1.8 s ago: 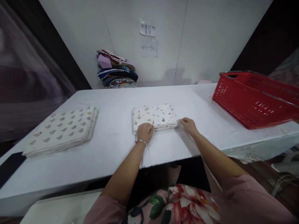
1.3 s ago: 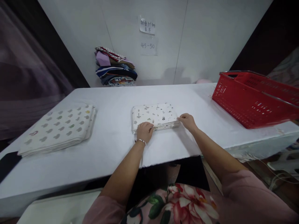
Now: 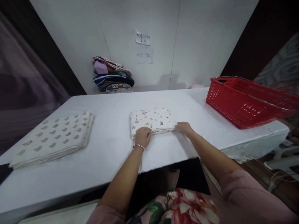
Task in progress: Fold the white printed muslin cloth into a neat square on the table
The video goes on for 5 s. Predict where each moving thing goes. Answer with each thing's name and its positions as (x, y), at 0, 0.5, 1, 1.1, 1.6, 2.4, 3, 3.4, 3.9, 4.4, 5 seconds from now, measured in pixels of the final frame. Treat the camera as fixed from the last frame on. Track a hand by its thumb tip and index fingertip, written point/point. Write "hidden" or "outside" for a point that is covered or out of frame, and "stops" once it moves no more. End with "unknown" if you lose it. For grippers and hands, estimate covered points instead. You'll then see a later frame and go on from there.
left hand: (151, 132)/(152, 131) (139, 130)/(140, 132) (134, 137)/(135, 132) (135, 137)/(135, 131) (134, 135)/(135, 131) (131, 137)/(134, 133) (149, 128)/(145, 123) (148, 128)/(144, 123) (148, 128)/(145, 124) (144, 117)/(138, 114) (144, 119)/(138, 115)
right hand: (176, 126)/(177, 127) (176, 127)/(175, 124) (176, 126)/(174, 122) (176, 126)/(175, 121) (176, 128)/(172, 125) (176, 131)/(172, 126) (177, 131)/(172, 126) (160, 124)/(157, 117) (160, 118)/(162, 113) (160, 118)/(162, 114) (150, 117)/(152, 112)

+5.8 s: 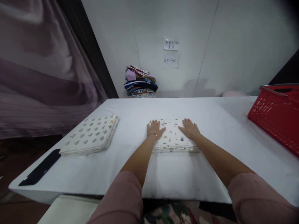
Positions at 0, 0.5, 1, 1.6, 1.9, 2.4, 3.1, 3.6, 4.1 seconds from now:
left hand: (165, 127)/(159, 121) (162, 132)/(159, 127) (160, 137)/(158, 130) (154, 141)/(156, 136) (155, 148)/(155, 141) (165, 149)/(167, 143) (169, 149)/(170, 143) (167, 151)/(170, 144) (157, 150)/(166, 143)
right hand: (179, 126)/(183, 120) (179, 126)/(182, 121) (180, 133)/(180, 128) (189, 148)/(185, 142) (192, 152)/(187, 142) (194, 151)/(189, 142) (194, 151)/(189, 142) (196, 149)/(190, 142) (198, 151)/(189, 142)

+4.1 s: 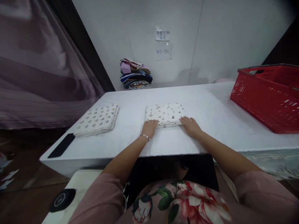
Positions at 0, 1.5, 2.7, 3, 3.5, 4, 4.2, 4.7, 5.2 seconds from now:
white printed muslin cloth: (165, 115) (164, 115) (173, 128) (174, 130) (172, 128) stops
left hand: (152, 127)/(159, 122) (151, 127)/(156, 119) (152, 112)/(152, 113) (154, 113)/(154, 116) (153, 114)/(152, 114) (158, 116)/(158, 115) (158, 116)/(158, 115) (160, 116)/(158, 116) (159, 112)/(157, 116)
right hand: (185, 125)/(179, 120) (182, 122)/(177, 120) (186, 106)/(185, 100) (183, 110)/(183, 106) (181, 109)/(179, 107) (173, 113)/(173, 114) (173, 113)/(173, 114) (172, 112)/(171, 113) (172, 111)/(171, 112)

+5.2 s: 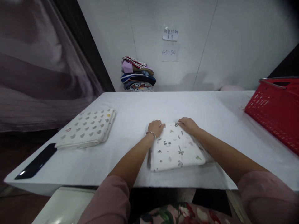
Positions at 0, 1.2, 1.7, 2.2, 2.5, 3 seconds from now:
left hand: (164, 124)/(161, 127) (174, 133)/(170, 124) (174, 133)/(170, 124) (170, 136)/(165, 126) unknown
right hand: (179, 123)/(177, 123) (173, 129)/(173, 122) (178, 126)/(178, 121) (174, 130)/(176, 122) (185, 137)/(185, 128) (192, 140)/(190, 131)

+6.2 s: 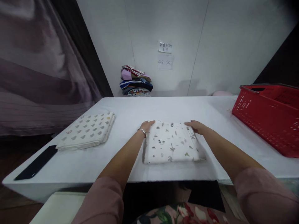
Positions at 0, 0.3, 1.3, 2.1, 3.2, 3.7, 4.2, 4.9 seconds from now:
white printed muslin cloth: (171, 141) (172, 142) (168, 108) (167, 132) stops
left hand: (156, 121)/(153, 122) (157, 119)/(154, 119) (147, 97)/(142, 88) (149, 150)/(153, 142) (160, 141)/(160, 144) (161, 142)/(162, 144) (161, 141)/(161, 144) (161, 143)/(161, 142)
right hand: (184, 124)/(189, 121) (185, 123)/(185, 125) (193, 100)/(195, 85) (192, 146)/(185, 140) (181, 142)/(180, 144) stops

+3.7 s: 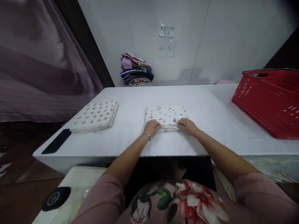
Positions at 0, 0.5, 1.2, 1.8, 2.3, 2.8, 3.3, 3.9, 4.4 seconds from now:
left hand: (161, 125)/(161, 127) (160, 124)/(161, 128) (160, 127)/(160, 126) (160, 126)/(161, 128) (160, 127)/(160, 128) (159, 128)/(161, 128) (167, 128)/(168, 123) (166, 132)/(169, 127) (168, 133)/(169, 126)
right hand: (178, 125)/(177, 126) (179, 126)/(176, 126) (180, 125)/(178, 126) (183, 126)/(180, 126) (182, 128)/(180, 127) (184, 129)/(182, 128) (185, 129)/(181, 128) (162, 121)/(160, 116) (177, 121)/(179, 117)

